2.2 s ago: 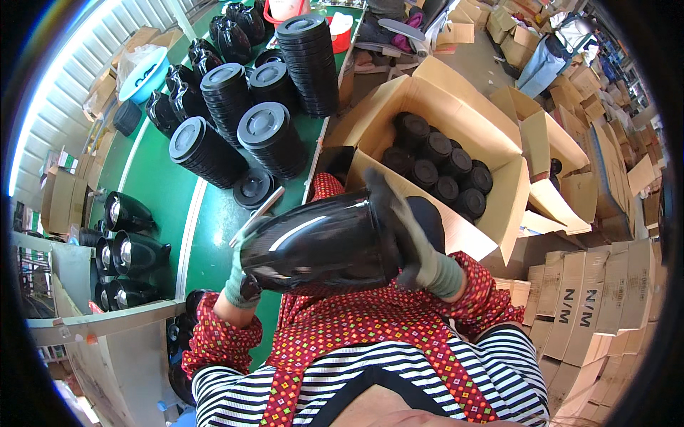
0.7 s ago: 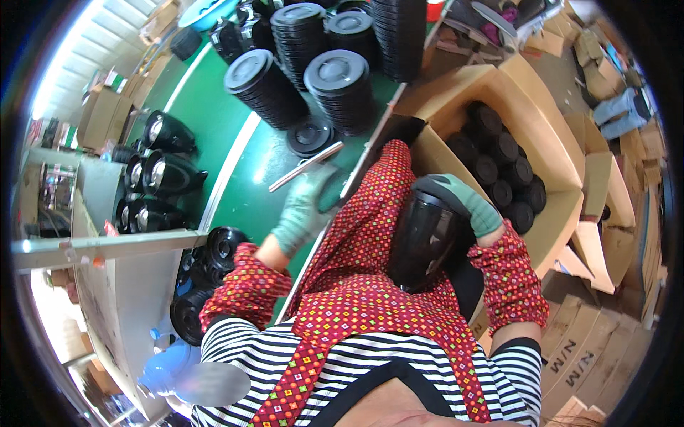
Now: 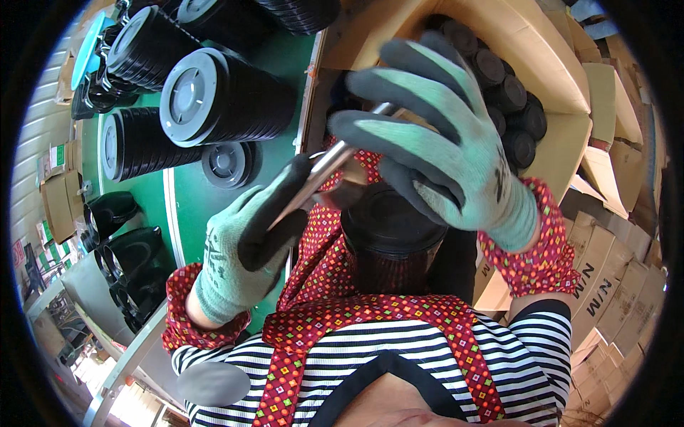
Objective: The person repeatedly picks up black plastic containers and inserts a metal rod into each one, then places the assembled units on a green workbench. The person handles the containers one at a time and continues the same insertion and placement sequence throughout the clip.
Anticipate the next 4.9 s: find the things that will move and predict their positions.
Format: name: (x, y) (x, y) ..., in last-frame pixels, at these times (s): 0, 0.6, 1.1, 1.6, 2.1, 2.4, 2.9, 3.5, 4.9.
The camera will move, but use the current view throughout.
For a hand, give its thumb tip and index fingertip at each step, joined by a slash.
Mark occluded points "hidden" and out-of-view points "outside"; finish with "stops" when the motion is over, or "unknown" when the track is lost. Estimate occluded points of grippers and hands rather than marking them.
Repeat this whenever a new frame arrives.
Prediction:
metal T-handle tool: (333, 165) (406, 190) (415, 187) (408, 203) (408, 185) (420, 192) (433, 171) (429, 172) (426, 169)
left hand: (293, 227)/(298, 163) (489, 251)/(491, 216) (335, 293)/(373, 251) (360, 216)/(373, 171) (384, 158)/(394, 138) (390, 190)/(408, 143) (415, 245)/(443, 200) (485, 285)/(478, 256) (365, 175)/(395, 180)
right hand: (384, 164)/(354, 123) (396, 190)/(366, 173) (410, 228)/(400, 177) (411, 229)/(412, 161) (438, 211)/(430, 154) (449, 202)/(435, 153) (356, 181)/(323, 167) (408, 176)/(396, 157) (445, 197)/(450, 164)

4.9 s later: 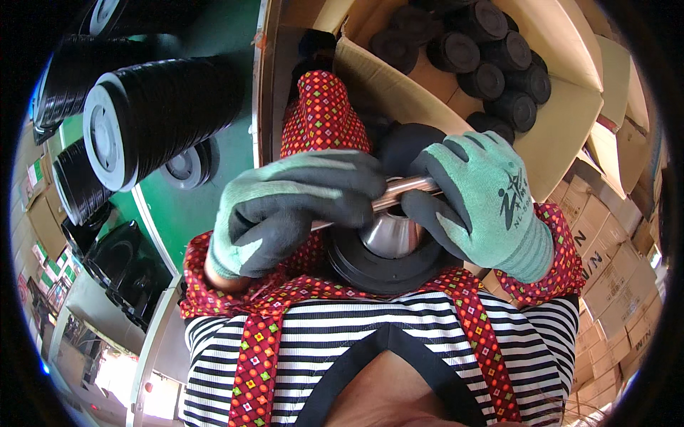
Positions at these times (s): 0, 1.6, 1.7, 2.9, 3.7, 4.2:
metal T-handle tool: (389, 203) hidden hidden (304, 131) (214, 222) (214, 222)
black plastic jug: (387, 267) (387, 267) (387, 267) (387, 267) (230, 266) (76, 182)
round black plastic cap: (385, 254) (385, 254) (385, 254) (385, 254) (215, 224) hidden
left hand: (302, 232)/(347, 216) (364, 240)/(363, 152) (359, 239)/(355, 153) (258, 194)/(254, 145) (266, 306)/(231, 285) (94, 177)/(100, 172)
right hand: (421, 206)/(429, 167) (354, 178)/(349, 154) (349, 177)/(348, 156) (412, 248)/(437, 169) (267, 173)/(246, 162) (278, 191)/(257, 175)

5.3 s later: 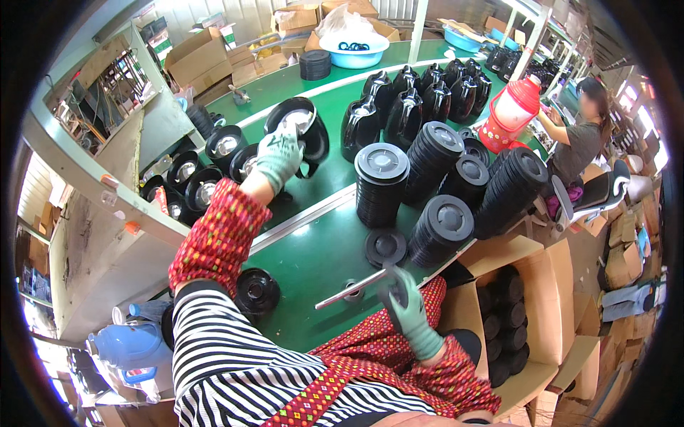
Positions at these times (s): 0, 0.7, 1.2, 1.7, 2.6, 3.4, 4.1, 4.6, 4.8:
black plastic jug: (297, 133) (400, 329) (379, 340) (379, 303) (420, 346) (434, 369) (427, 359) (432, 357) (424, 380)
round black plastic cap: (450, 219) (450, 219) (450, 219) (459, 224) (464, 364) (476, 388) (476, 392) (477, 385) (465, 415)
left hand: (306, 145)/(300, 127) (336, 298)/(348, 284) (377, 311)/(408, 315) (362, 285)/(388, 284) (390, 315)/(400, 295) (408, 342)/(422, 311) (394, 339)/(413, 314) (402, 326)/(417, 313) (411, 363)/(433, 346)
right hand: (385, 292)/(391, 269) (439, 354)/(432, 298) (424, 311)/(407, 269) (439, 244)/(462, 203) (477, 349)/(469, 330) (473, 368)/(480, 337) (467, 396)/(488, 350) (468, 386)/(486, 345) outside/(458, 392)

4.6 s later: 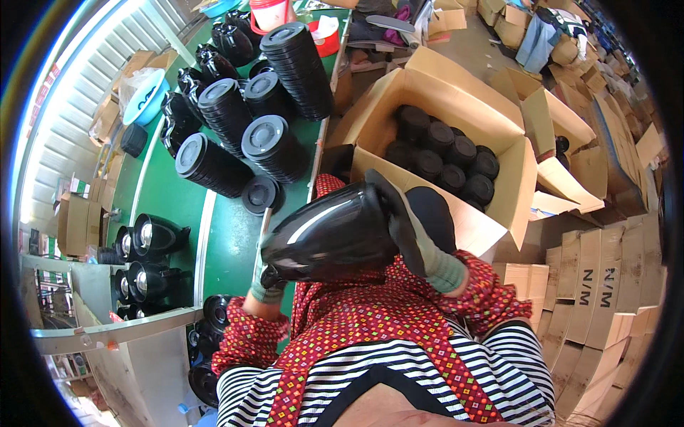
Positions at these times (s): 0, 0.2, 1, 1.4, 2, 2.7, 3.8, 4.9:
metal T-handle tool: (264, 226) (264, 226) (264, 226) (269, 236) (344, 157) hidden (277, 230) (262, 239)
black plastic jug: (329, 235) (331, 260) (382, 251) (369, 246) (359, 159) (359, 159) (362, 218) (144, 163)
round black plastic cap: (387, 219) (376, 258) (382, 212) (363, 214) (362, 153) (362, 153) (360, 188) hidden
left hand: (303, 235)/(310, 215) (344, 255)/(349, 225) (305, 270)/(298, 242) (268, 263)/(257, 242) (340, 174)/(349, 145) (362, 207)/(370, 204) (255, 251)/(262, 246) (153, 182)/(151, 183)
right hand: (383, 227)/(371, 179) (377, 305)/(338, 243) (366, 202)/(374, 201) (367, 214)/(363, 210) (350, 168)/(340, 159) (372, 197)/(366, 186) (387, 235)/(375, 190) (314, 232)/(307, 227)

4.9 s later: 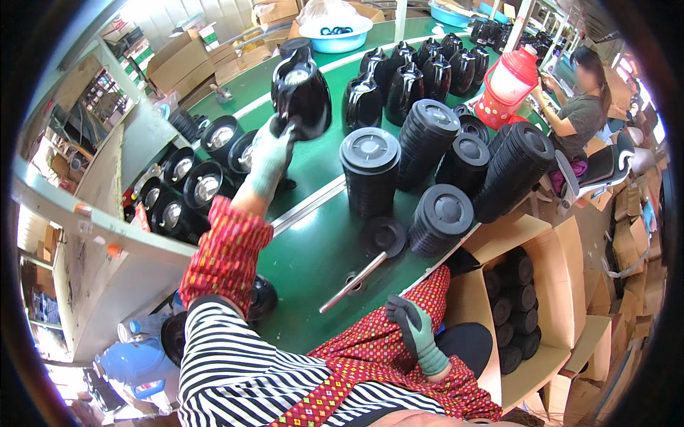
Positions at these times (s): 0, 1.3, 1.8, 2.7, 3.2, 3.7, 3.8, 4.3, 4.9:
black plastic jug: (301, 98) (332, 94) stops
black plastic jug: (248, 158) (294, 194) (423, 335) (360, 301) (406, 336) (432, 348) (414, 335) (443, 363) (457, 357)
round black plastic cap: (447, 209) (447, 209) (447, 209) (447, 203) (453, 348) (482, 356) (461, 347) (482, 381) (499, 376)
left hand: (294, 125)/(288, 120) (281, 228)/(278, 205) (352, 310)/(353, 245) (353, 299)/(368, 284) (378, 299)/(416, 305) (387, 316)/(391, 290) (389, 326)/(396, 291) (405, 334)/(413, 294) (414, 322)/(424, 293)
right hand: (396, 311)/(391, 299) (403, 277)/(404, 249) (476, 335)/(458, 311) (426, 221)/(443, 181) (428, 374)/(462, 310) (490, 352)/(480, 321) (485, 381)/(499, 331) (516, 370)/(490, 327) (508, 365)/(506, 328)

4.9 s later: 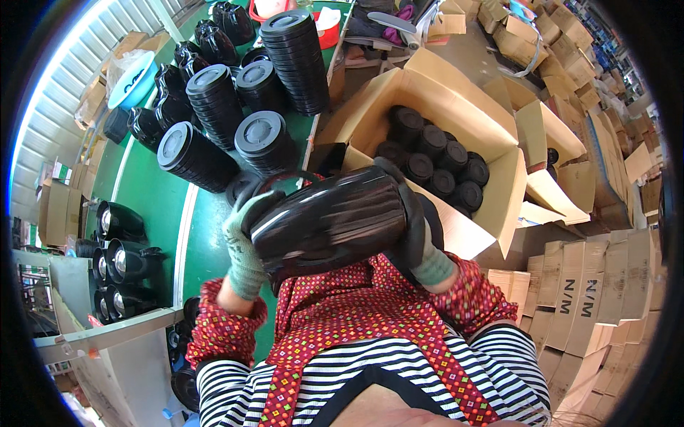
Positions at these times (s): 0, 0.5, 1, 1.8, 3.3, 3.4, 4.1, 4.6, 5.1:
metal T-handle tool: (244, 243) (244, 243) (244, 243) (348, 186) (346, 204) (348, 207) (321, 183) (254, 234) (256, 238)
black plastic jug: (326, 224) (320, 239) (370, 241) (362, 246) (362, 246) (362, 246) (353, 231) (342, 214) (179, 230)
round black plastic cap: (398, 208) (366, 223) (369, 201) (356, 237) (356, 237) (356, 237) (350, 210) (350, 175) hidden
left hand: (290, 229)/(279, 201) (315, 236)/(314, 214) (282, 273)/(262, 239) (329, 209)/(331, 163) (334, 227)/(329, 202) (326, 229)/(323, 210) (300, 206)/(295, 199) (265, 274)/(234, 240) (172, 267)/(184, 262)
right hand: (405, 192)/(375, 165) (367, 265)/(352, 179) (367, 211)/(354, 200) (343, 181)/(331, 171) (351, 227)/(346, 193) (349, 228)/(347, 193) (371, 237)/(358, 189) (366, 199)/(367, 163) (286, 208)/(281, 204)

